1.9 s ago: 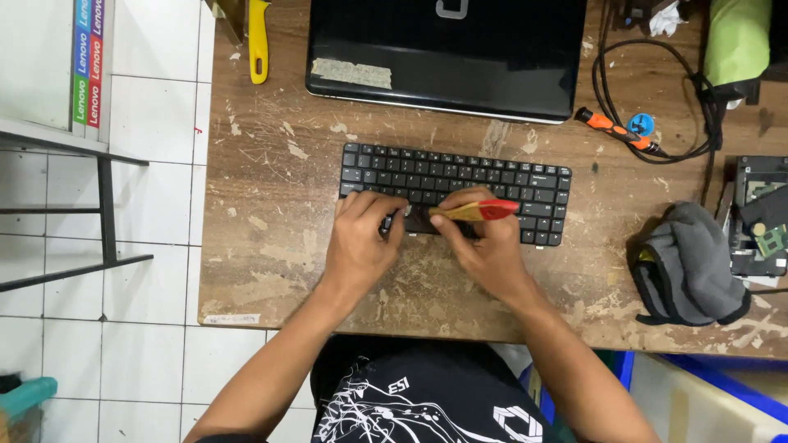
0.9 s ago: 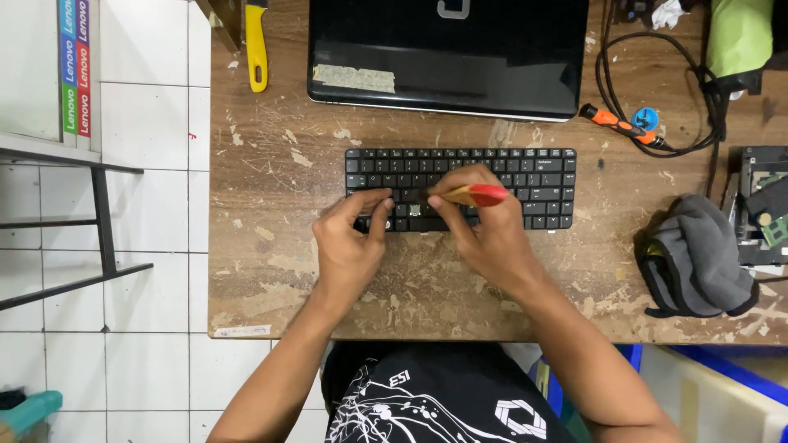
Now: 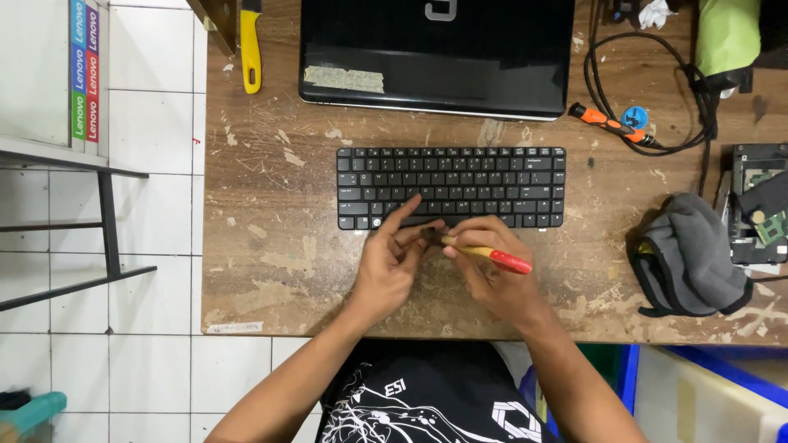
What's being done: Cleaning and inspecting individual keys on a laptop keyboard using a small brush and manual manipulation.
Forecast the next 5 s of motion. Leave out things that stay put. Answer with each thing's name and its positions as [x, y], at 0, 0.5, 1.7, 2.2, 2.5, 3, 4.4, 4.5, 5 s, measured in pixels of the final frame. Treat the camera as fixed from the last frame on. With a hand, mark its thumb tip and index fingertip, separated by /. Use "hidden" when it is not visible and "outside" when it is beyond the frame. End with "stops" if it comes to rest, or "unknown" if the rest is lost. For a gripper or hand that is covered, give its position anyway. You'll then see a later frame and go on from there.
small wooden brush with red-tipped handle: [483, 251] [491, 262] [514, 255] [552, 235] [547, 211] [546, 188] stops
black keycap: [430, 234] [435, 240] [449, 251] [446, 245] [440, 248] [432, 251] [426, 201] [427, 201] [409, 189]
left hand: [422, 243]/[418, 195] [428, 252]/[421, 203] [448, 263]/[451, 238] [445, 254]/[445, 235] [434, 252]/[436, 247] [422, 253]/[416, 263] [406, 257]/[396, 220] [412, 259]/[398, 215] [424, 265]/[402, 206]
right hand: [446, 249]/[453, 245] [453, 253]/[458, 252] [478, 255]/[487, 250] [511, 234]/[520, 231] [523, 227]/[564, 194] [439, 262]/[428, 231] [433, 200]/[422, 193] [433, 206]/[426, 197] [417, 191]/[413, 184]

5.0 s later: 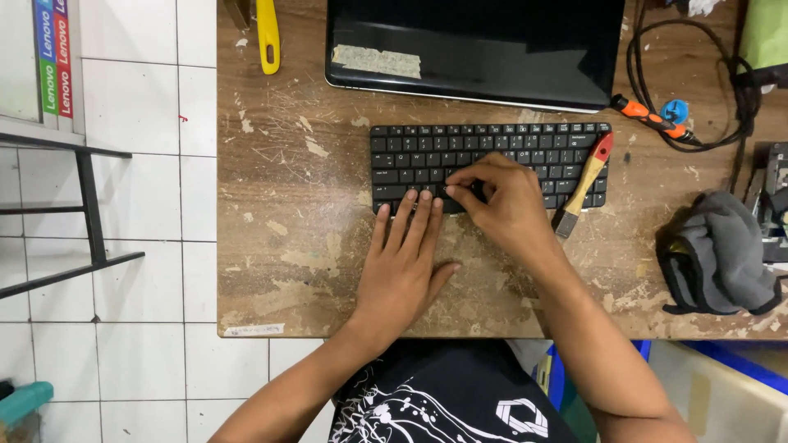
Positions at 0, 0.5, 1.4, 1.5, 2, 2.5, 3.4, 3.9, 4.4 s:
small wooden brush with red-tipped handle: [584, 185] [584, 185] [584, 185] [584, 185] [584, 185] [584, 185] [587, 192] [602, 193] [625, 206]
left hand: [459, 266]/[439, 204] [460, 263]/[439, 204] [464, 251]/[440, 201] [465, 251]/[440, 203] [465, 261]/[450, 200] [466, 261]/[452, 197] [493, 252]/[464, 195] [491, 250]/[471, 198] [477, 238]/[467, 187]
right hand: [455, 188]/[451, 180] [451, 187]/[451, 182] [456, 188]/[457, 192] [458, 187]/[454, 193] [467, 209]/[467, 205] [584, 226]/[589, 225] [563, 228]/[558, 208] [587, 225]/[582, 224] [600, 228]/[597, 222]

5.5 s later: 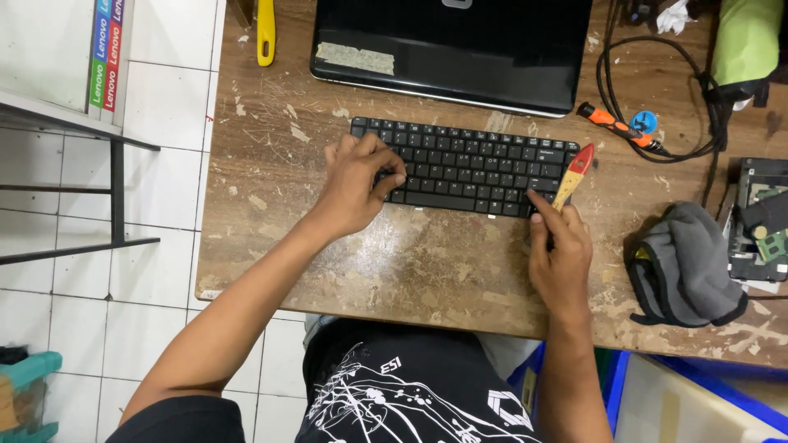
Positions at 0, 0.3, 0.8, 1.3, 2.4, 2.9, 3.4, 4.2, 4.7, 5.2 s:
small wooden brush with red-tipped handle: [568, 186] [563, 184] [572, 189] [448, 174] [492, 147] [432, 169] [514, 208] [460, 240] [459, 234] [463, 223]
black keycap: hidden hidden hidden hidden hidden hidden [404, 218] [417, 230] stops
left hand: [402, 179]/[398, 177] [403, 179]/[399, 177] [375, 174]/[376, 175] [383, 220]/[376, 218] [383, 218]/[378, 216] [375, 212]/[370, 214] [402, 225]/[406, 226] [415, 239]/[392, 188] stops
right hand: [541, 215]/[529, 196] [537, 214]/[527, 193] [545, 220]/[622, 185] [406, 186]/[412, 178] [438, 157]/[448, 145] [393, 177]/[400, 166] [461, 211]/[477, 206] [426, 239]/[432, 235] [432, 234]/[435, 228] [434, 234]/[433, 225]

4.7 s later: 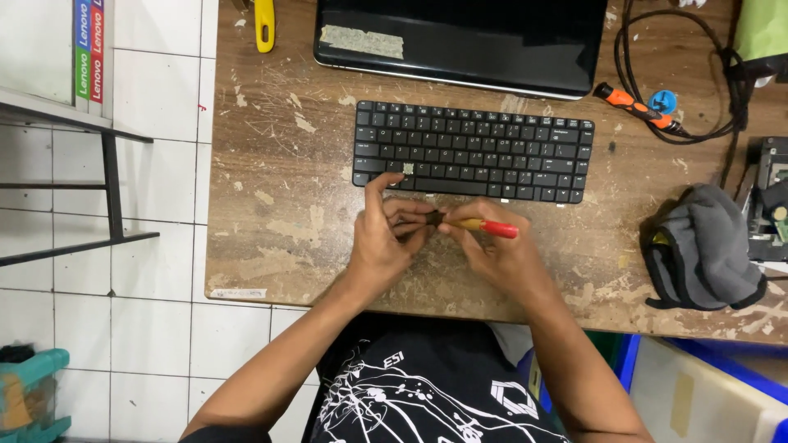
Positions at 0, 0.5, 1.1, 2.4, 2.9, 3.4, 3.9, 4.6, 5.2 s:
small wooden brush with red-tipped handle: [475, 225] [480, 215] [513, 171] stops
black keycap: [433, 218] [434, 218] [429, 218] [425, 180] [409, 165] [404, 166] [403, 167] hidden hidden
left hand: [426, 230]/[400, 177] [429, 230]/[404, 178] [427, 226]/[407, 179] [400, 209]/[393, 177] [410, 224]/[395, 179] stops
right hand: [447, 226]/[451, 220] [449, 226]/[448, 217] [498, 205]/[523, 174] [426, 188]/[427, 177] [414, 167]/[412, 160] [410, 168]/[412, 167] [411, 168]/[415, 170] [417, 187]/[402, 172] [418, 195]/[403, 175]

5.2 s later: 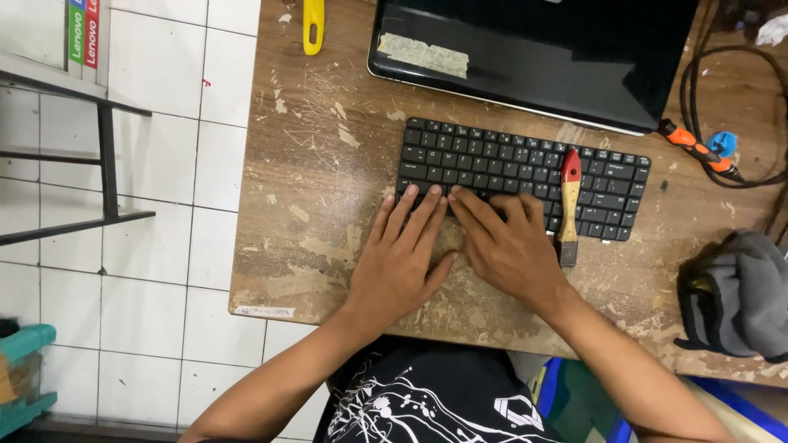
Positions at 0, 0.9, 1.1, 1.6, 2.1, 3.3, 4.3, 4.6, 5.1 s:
left hand: [457, 255]/[445, 203] [434, 214]/[444, 183] [432, 213]/[443, 191] [433, 212]/[440, 187] [433, 209]/[439, 188] [446, 190]/[438, 192] [441, 198]/[436, 192] [438, 203]/[437, 200] [428, 196]/[448, 183]
right hand: [465, 224]/[451, 202] [485, 222]/[464, 203] [473, 234]/[457, 209] [481, 217]/[472, 189] [469, 227]/[457, 195] [465, 231]/[456, 207] [465, 230]/[460, 211] [466, 229]/[456, 208] [557, 211]/[570, 203]

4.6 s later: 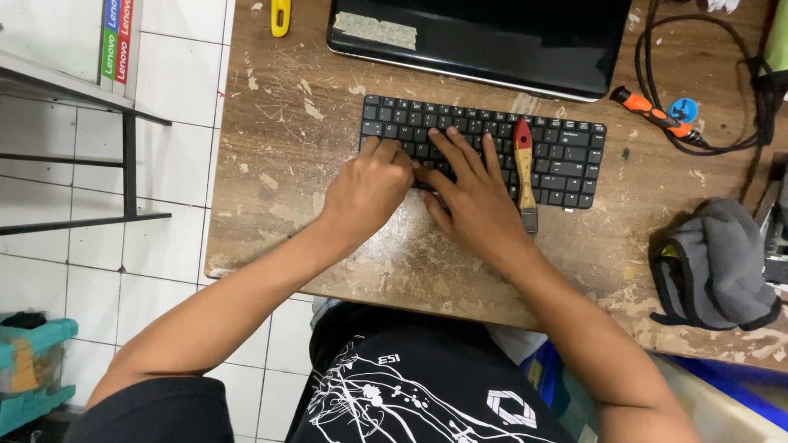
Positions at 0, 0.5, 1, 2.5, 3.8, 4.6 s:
small wooden brush with red-tipped handle: [524, 174] [520, 162] [509, 163] [409, 155] [504, 169] [446, 190]
black keycap: hidden hidden hidden hidden [383, 180] [398, 186]
left hand: [400, 172]/[399, 169] [385, 160]/[401, 145] [367, 194]/[391, 170] [352, 203]/[371, 172] [375, 178]/[355, 141] [400, 205]/[379, 159]
right hand: [423, 193]/[414, 173] [506, 169]/[515, 159] [502, 204]/[513, 182] [388, 161]/[389, 162] [453, 185]/[478, 170] [406, 180]/[424, 180]

